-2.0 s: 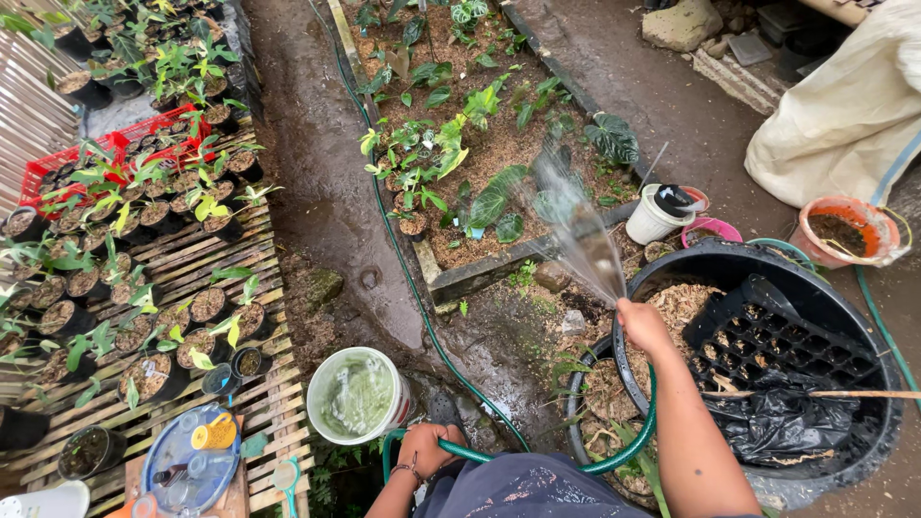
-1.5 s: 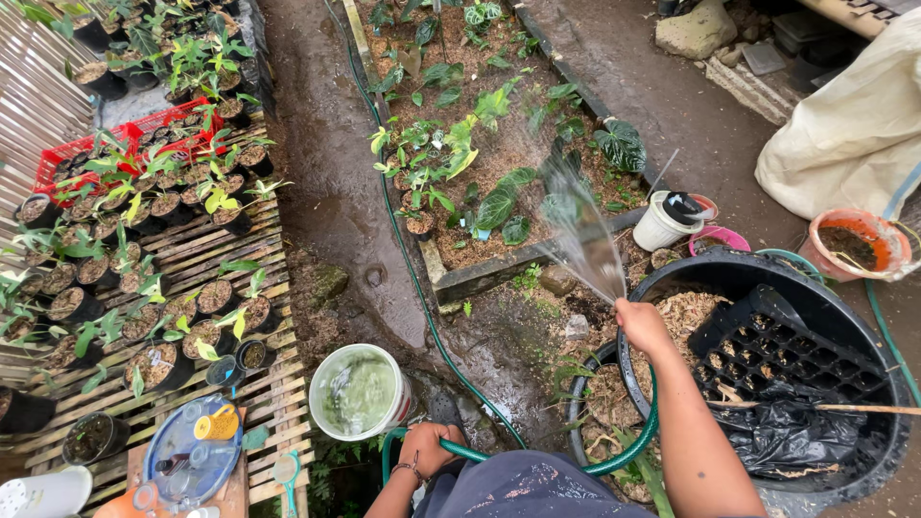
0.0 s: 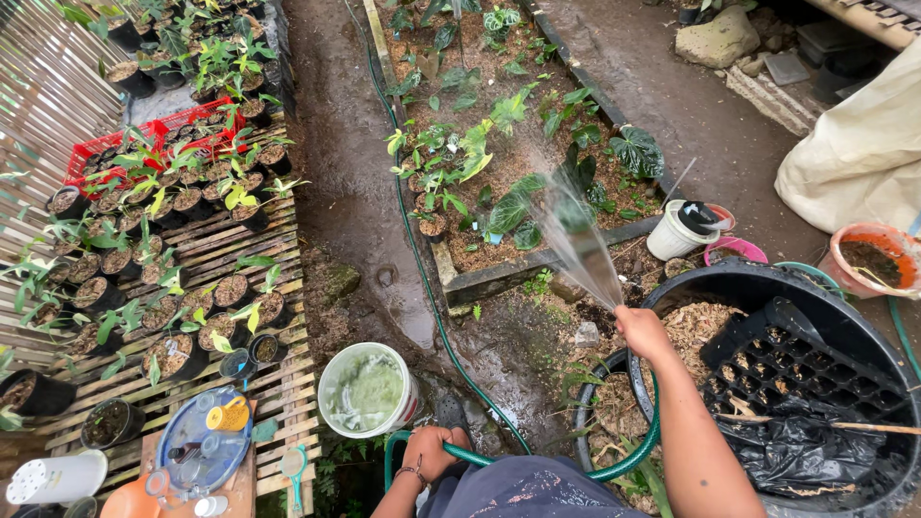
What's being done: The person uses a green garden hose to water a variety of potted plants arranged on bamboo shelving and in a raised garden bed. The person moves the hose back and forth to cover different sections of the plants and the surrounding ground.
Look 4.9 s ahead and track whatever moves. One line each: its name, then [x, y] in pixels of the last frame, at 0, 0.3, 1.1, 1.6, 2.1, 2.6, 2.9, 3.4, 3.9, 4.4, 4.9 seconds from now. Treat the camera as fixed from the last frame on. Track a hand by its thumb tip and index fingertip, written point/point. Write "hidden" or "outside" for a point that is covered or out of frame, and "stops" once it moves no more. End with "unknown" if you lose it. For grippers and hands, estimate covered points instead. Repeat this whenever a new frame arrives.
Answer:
green garden hose: [629, 463] [627, 464] [625, 464] [625, 465] [626, 462] [627, 463] [626, 461] [626, 465] [627, 457] [624, 453] [609, 434]
right hand: [619, 311]/[624, 333] [617, 312]/[621, 334] [616, 310]/[620, 330] [613, 312]/[618, 332] [615, 310]/[621, 329] [612, 311]/[618, 331] [614, 309]/[619, 328] [604, 312]/[611, 333] [605, 307]/[612, 326] [594, 300]/[601, 322] [599, 271]/[605, 294]

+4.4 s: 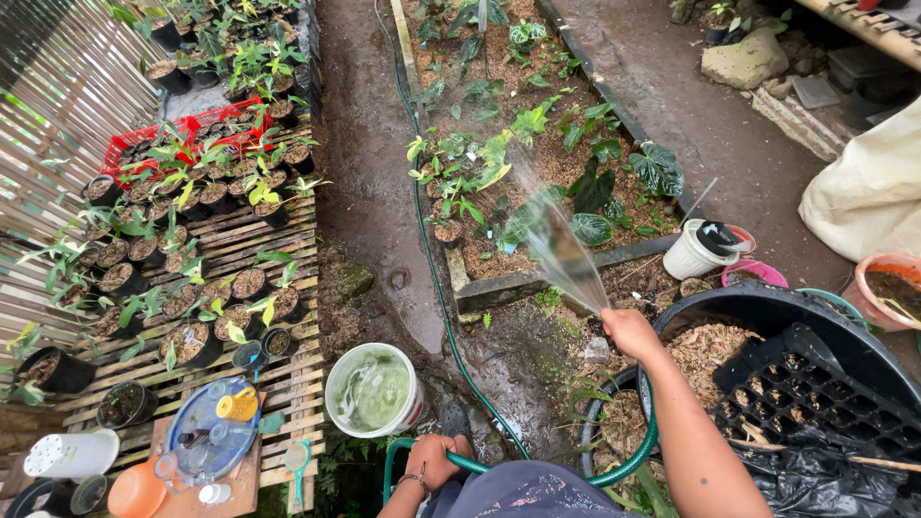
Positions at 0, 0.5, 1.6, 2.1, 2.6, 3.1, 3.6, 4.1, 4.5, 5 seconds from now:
green garden hose: [627, 466] [614, 446] [623, 455] [628, 454] [630, 459] [630, 457] [630, 462] [631, 471] [655, 491] [644, 479]
right hand: [605, 310]/[611, 333] [612, 280]/[617, 304] [615, 294]/[620, 317] [621, 296]/[626, 319] [619, 301]/[625, 323] [627, 299]/[631, 323] [628, 302]/[631, 325] [646, 311]/[644, 333] [728, 342]/[716, 363] [685, 328]/[679, 350]

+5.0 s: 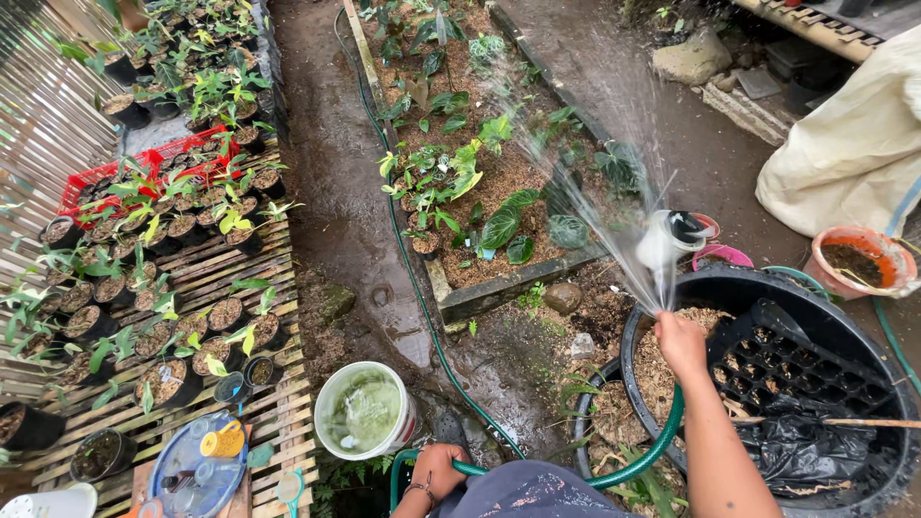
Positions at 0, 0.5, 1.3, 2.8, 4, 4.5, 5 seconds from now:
green garden hose: [639, 465] [615, 447] [617, 448] [601, 438] [608, 431] [577, 396] [525, 338]
left hand: [468, 471]/[458, 472] [459, 471]/[448, 470] [459, 479]/[447, 479] [455, 477]/[442, 478] [472, 456]/[460, 454] [453, 425]/[441, 425] [429, 387]/[418, 389]
right hand: [662, 314]/[658, 336] [626, 293]/[628, 313] [622, 298]/[627, 317] [613, 284]/[616, 304] [627, 259]/[634, 278] [602, 231]/[602, 250] [533, 178]/[535, 195]

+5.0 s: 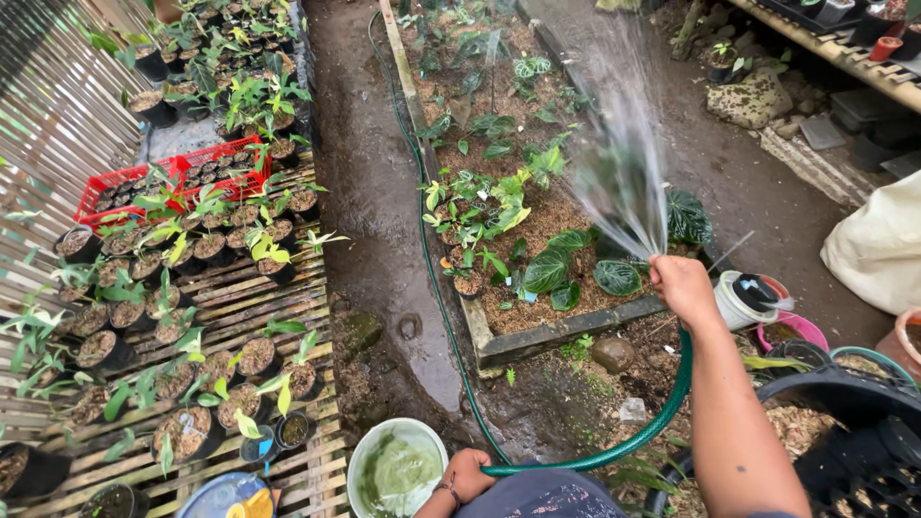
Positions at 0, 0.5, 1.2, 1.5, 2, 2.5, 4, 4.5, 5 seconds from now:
green garden hose: [630, 446] [602, 389] [621, 316] [639, 321] [635, 317] [634, 319] [638, 323] [632, 325] [633, 333]
left hand: [498, 473]/[485, 475] [482, 430]/[468, 430] [506, 381]/[490, 388] [513, 387]/[500, 392] [513, 390]/[502, 392] [510, 387]/[497, 390] [503, 389]/[488, 390] [494, 387]/[481, 386] [492, 393]/[480, 392]
right hand: [652, 258]/[655, 280] [628, 213]/[630, 234] [623, 158]/[627, 176] [633, 174]/[636, 193] [626, 175]/[629, 194] [623, 179]/[627, 197] [634, 188]/[637, 205] [631, 208]/[634, 223] [630, 216]/[633, 232]

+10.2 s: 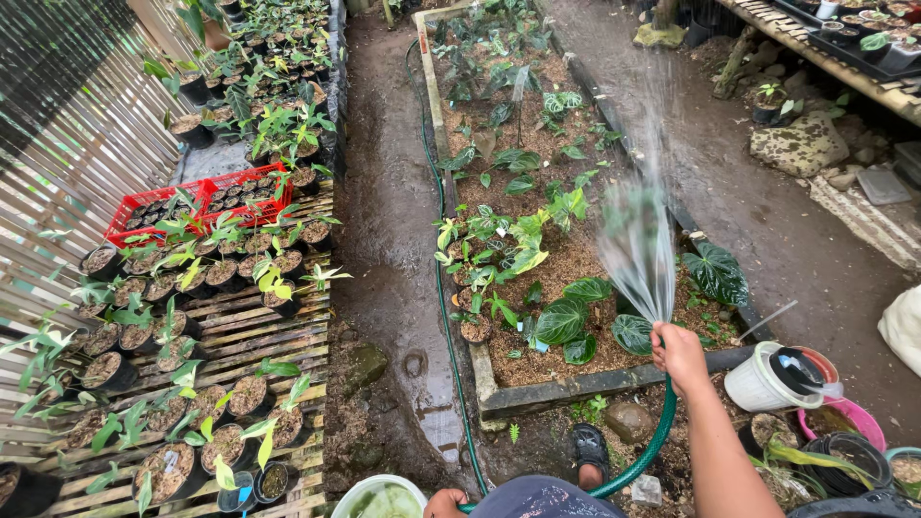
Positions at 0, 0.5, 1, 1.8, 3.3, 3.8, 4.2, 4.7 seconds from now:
green garden hose: [643, 463] [642, 459] [643, 458] [638, 456] [636, 471] [626, 478] [616, 466] [629, 498]
left hand: [475, 510]/[466, 510] [476, 508]/[463, 510] [479, 508]/[464, 509] [482, 506]/[466, 508] [472, 489]/[457, 490] [462, 461]/[450, 458] [413, 484]/[412, 473] [418, 441]/[406, 462]
right hand: [659, 324]/[656, 344] [657, 320]/[655, 339] [659, 319]/[658, 339] [656, 318]/[655, 337] [695, 303]/[693, 324] [703, 300]/[701, 321] [731, 319]/[726, 336] [774, 348]/[765, 366]

